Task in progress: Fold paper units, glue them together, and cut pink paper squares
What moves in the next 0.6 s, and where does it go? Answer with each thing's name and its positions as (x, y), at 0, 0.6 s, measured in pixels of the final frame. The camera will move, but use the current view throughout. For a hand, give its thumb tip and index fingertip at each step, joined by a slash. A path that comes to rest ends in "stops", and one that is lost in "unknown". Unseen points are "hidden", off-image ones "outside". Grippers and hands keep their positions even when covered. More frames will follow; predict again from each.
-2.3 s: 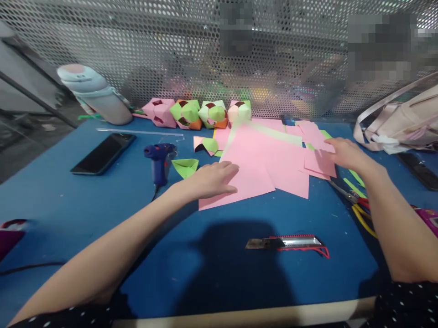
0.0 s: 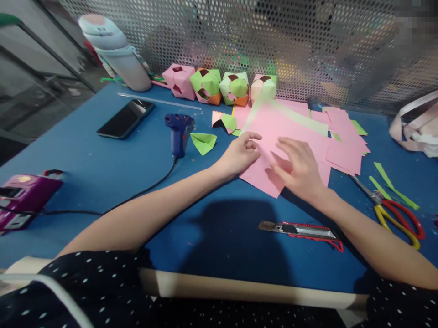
pink paper sheet: (268, 166) (280, 156)
left hand: (260, 156)/(262, 140) (267, 153)/(263, 153)
right hand: (272, 167)/(273, 147) (295, 146)/(294, 147)

